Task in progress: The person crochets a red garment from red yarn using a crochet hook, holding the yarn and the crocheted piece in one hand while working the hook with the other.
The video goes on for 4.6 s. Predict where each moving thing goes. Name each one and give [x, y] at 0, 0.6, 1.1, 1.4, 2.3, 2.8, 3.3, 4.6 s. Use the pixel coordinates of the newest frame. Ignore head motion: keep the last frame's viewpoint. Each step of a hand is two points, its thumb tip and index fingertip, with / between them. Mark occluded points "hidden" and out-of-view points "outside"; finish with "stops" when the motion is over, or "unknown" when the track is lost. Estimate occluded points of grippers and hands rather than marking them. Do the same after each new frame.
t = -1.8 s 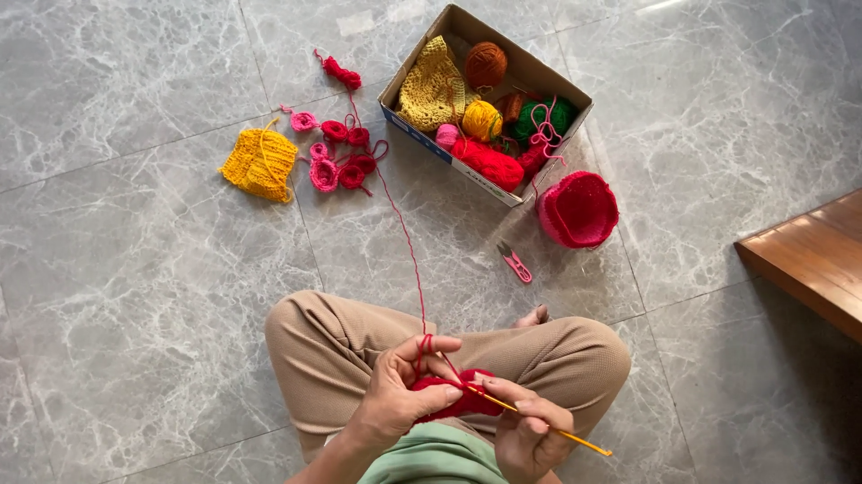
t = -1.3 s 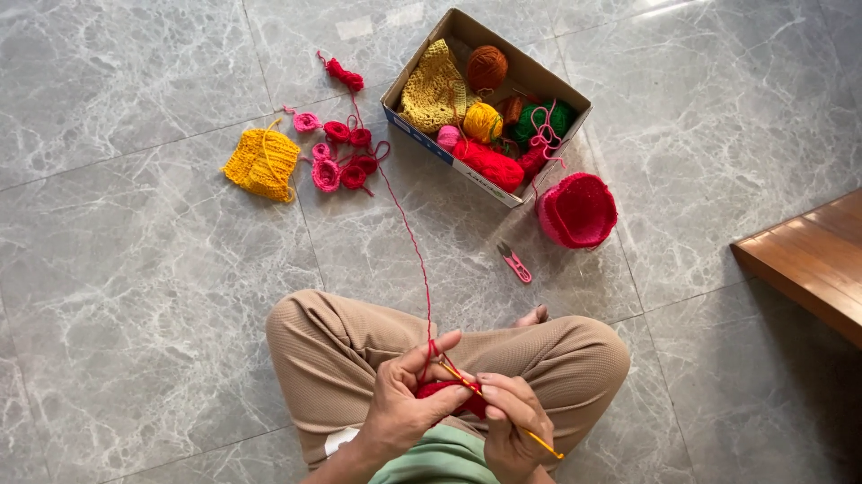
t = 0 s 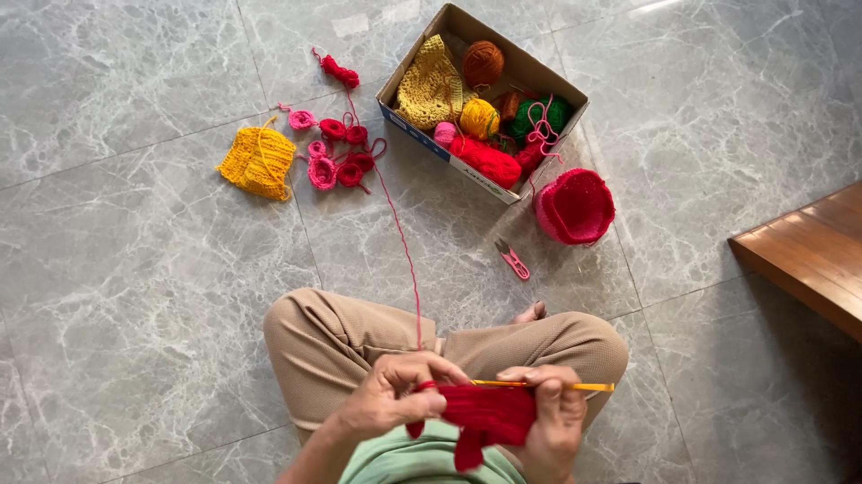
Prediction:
gold crochet hook: [541, 384] [543, 409] [525, 410] [544, 410] [520, 399] [519, 389] [537, 391] [541, 382]
red crocheted piece: [482, 413] [490, 426] [464, 423] [461, 421] [465, 410] [473, 424] [458, 429] [461, 405]
small red yarn skein: [341, 73] [348, 88] [357, 108] stops
left hand: [441, 408]/[424, 413] [488, 420]/[440, 296] [470, 414]/[454, 311] [455, 418]/[450, 309] [480, 417]/[468, 328] [470, 422]/[457, 322] [451, 427]/[468, 337] [457, 399]/[464, 380]
right hand: [553, 389]/[533, 383] [550, 412]/[530, 399] [525, 421]/[514, 405] [553, 418]/[535, 405] [529, 405]/[506, 396] [531, 389]/[510, 386] [555, 392]/[533, 389] [551, 384]/[530, 378]

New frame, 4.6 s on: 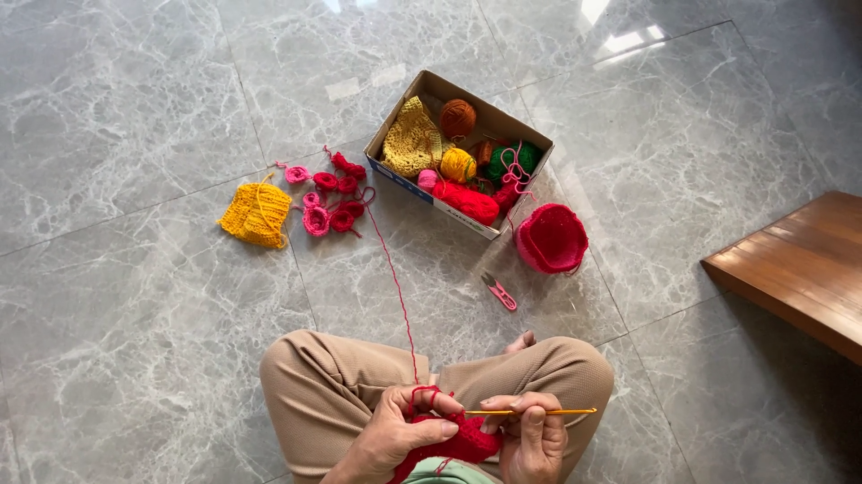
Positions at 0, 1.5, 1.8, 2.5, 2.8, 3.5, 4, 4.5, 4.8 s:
gold crochet hook: [529, 411] [517, 414] [516, 415] [512, 418] [511, 417] [511, 434] [509, 413] [519, 415] [503, 459]
red crocheted piece: [455, 441] [453, 451] [453, 462] [457, 451] [467, 449] [458, 443] [460, 464] [463, 456] [451, 434]
left hand: [451, 435]/[456, 415] [454, 441]/[464, 398] [451, 443]/[464, 407] [453, 436]/[460, 405] [460, 436]/[417, 338] [446, 431]/[400, 335] [456, 455]/[435, 353] [448, 452]/[436, 352] [443, 429]/[432, 354]
right hand: [539, 413]/[519, 409] [527, 415]/[507, 412] [530, 416]/[512, 413] [524, 419]/[505, 417] [519, 419]/[498, 410] [489, 433]/[479, 421] [525, 412]/[502, 408] [531, 413]/[510, 417] [474, 446]/[474, 437]

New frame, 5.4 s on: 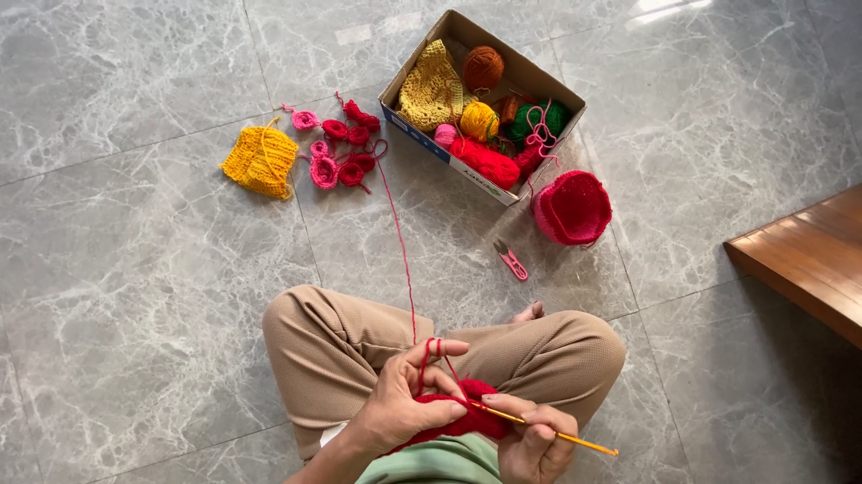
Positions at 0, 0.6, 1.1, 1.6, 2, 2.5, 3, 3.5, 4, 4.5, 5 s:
gold crochet hook: [541, 428] [491, 414] [538, 421] [503, 422] [536, 416] [526, 391] [521, 400] [530, 388] [488, 422] [543, 417] [528, 397]
red crocheted piece: [461, 414] [448, 399] [455, 415] [456, 416] [453, 423] [478, 424] [470, 416] [472, 428] [450, 406] [473, 419] [476, 432]
small red yarn skein: [360, 116] [360, 116] [360, 116] [360, 116] [360, 116] [360, 116] [360, 116] [360, 116] [360, 116] [372, 128] [373, 125]
left hand: [457, 414]/[465, 350] [471, 406]/[452, 330] [449, 405]/[458, 354] [469, 418]/[466, 337] [443, 424]/[463, 386] [464, 419]/[471, 346] [466, 411]/[466, 348] [453, 415]/[470, 376] [462, 397]/[451, 333] [458, 407]/[453, 395] [460, 407]/[463, 391]
right hand: [551, 438]/[533, 419] [476, 403]/[480, 392] [544, 429]/[528, 415] [495, 431]/[490, 414] [547, 425]/[526, 410] [539, 396]/[518, 387] [528, 403]/[517, 396] [542, 390]/[521, 388] [472, 413]/[477, 405] [548, 426]/[530, 407] [539, 400]/[518, 394]

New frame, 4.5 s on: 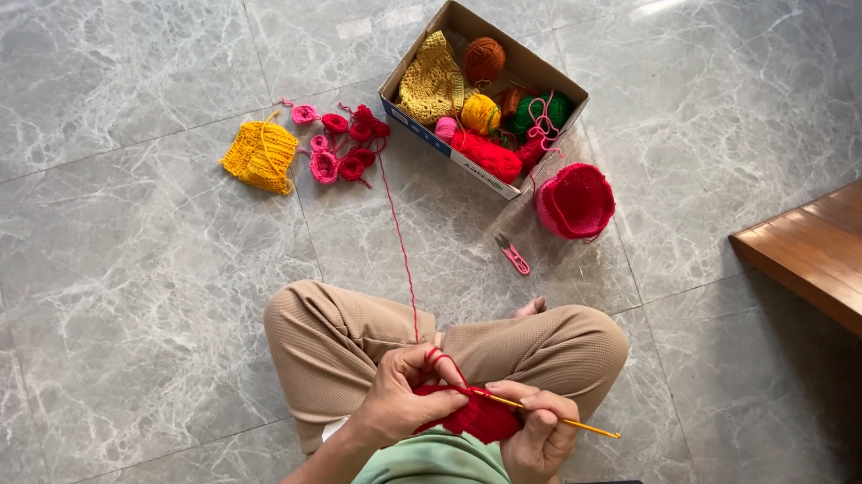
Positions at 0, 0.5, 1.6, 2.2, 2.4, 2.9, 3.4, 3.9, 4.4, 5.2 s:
gold crochet hook: [544, 413] [529, 392] [533, 425] [540, 425] [550, 423] [502, 410] [549, 435] [521, 408] [524, 384] [543, 400]
red crocheted piece: [474, 414] [477, 427] [480, 416] [473, 421] [468, 421] [460, 393] [465, 421] [470, 407] [479, 426] [480, 415]
small red yarn skein: [372, 121] [372, 118] [384, 135] [398, 145] stops
left hand: [459, 403]/[454, 390] [461, 402]/[464, 386] [488, 405]/[435, 302] [465, 415]/[453, 311] [460, 411]/[457, 314] [476, 408]/[451, 317] [459, 423]/[475, 345] [483, 409]/[471, 329] [470, 413]/[476, 345] [467, 410]/[460, 325]
right hand: [549, 422]/[532, 403] [540, 396]/[519, 390] [531, 431]/[520, 409] [547, 436]/[529, 415] [555, 431]/[537, 415] [486, 403]/[486, 393] [559, 448]/[538, 426] [519, 414]/[506, 397] [543, 385]/[520, 381] [547, 406]/[528, 393]

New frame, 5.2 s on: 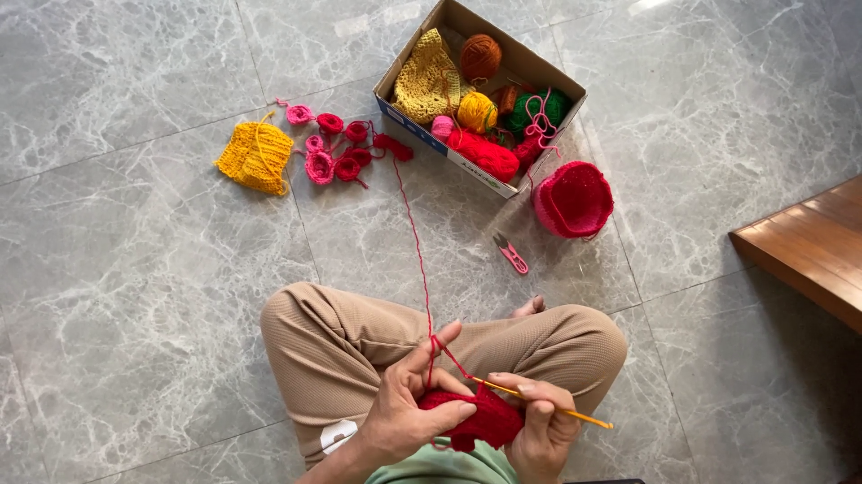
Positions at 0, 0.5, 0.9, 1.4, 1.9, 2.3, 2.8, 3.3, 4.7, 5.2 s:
gold crochet hook: [541, 402] [537, 412] [508, 403] [520, 384] [530, 393] [513, 431] [529, 433] [540, 399] [521, 406] [525, 417]
red crocheted piece: [478, 418] [477, 410] [459, 407] [469, 422] [468, 420] [465, 395] [463, 417] [468, 415] [474, 416] [458, 419]
left hand: [465, 413]/[458, 328] [469, 405]/[452, 323] [472, 415]/[462, 336] [463, 421]/[472, 350] [450, 418]/[471, 356] [455, 390]/[461, 341] [467, 414]/[474, 351] [459, 405]/[470, 368] [470, 412]/[462, 335] [452, 418]/[469, 342]
right hand: [545, 409]/[527, 395] [533, 416]/[520, 399] [490, 397]/[487, 386] [539, 382]/[520, 380] [544, 395]/[526, 396] [488, 417]/[494, 407] [530, 449]/[520, 424] [554, 404]/[535, 395] [520, 413]/[509, 398] [532, 427]/[515, 409]

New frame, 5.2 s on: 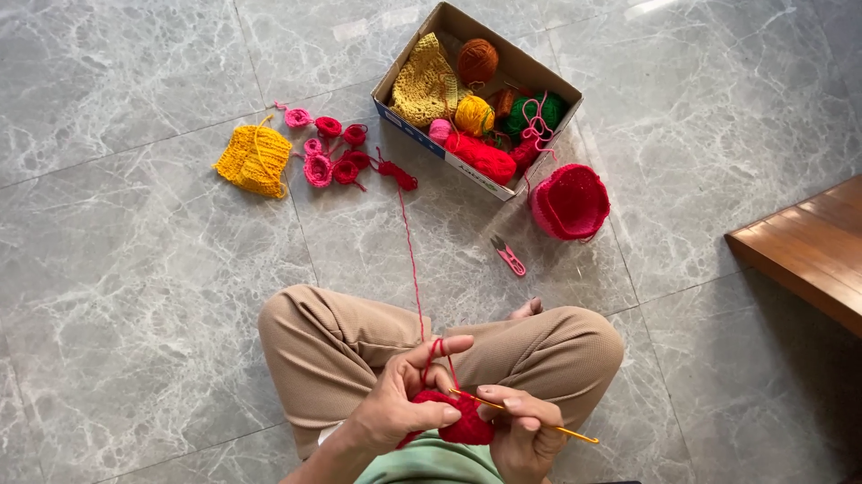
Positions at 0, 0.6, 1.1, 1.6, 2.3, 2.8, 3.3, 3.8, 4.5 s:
gold crochet hook: [524, 417] [528, 395] [533, 420] [515, 393] [513, 380] [527, 383] [487, 413] [529, 416] [499, 418]
red crocheted piece: [458, 418] [455, 426] [444, 430] [470, 413] [468, 425] [468, 421] [447, 387] [464, 405] [454, 410]
left hand: [452, 417]/[468, 342] [453, 422]/[471, 354] [445, 428]/[476, 366] [478, 413]/[472, 335] [456, 411]/[462, 344] [450, 408]/[460, 354] [459, 392]/[447, 331] [449, 407]/[464, 369] [470, 404]/[459, 341]
right hand: [531, 426]/[514, 409] [551, 397]/[528, 395] [547, 430]/[524, 416] [524, 397]/[502, 386] [532, 379]/[511, 374] [542, 382]/[522, 382] [468, 397]/[471, 389] [533, 425]/[517, 407] [483, 407]/[481, 393]

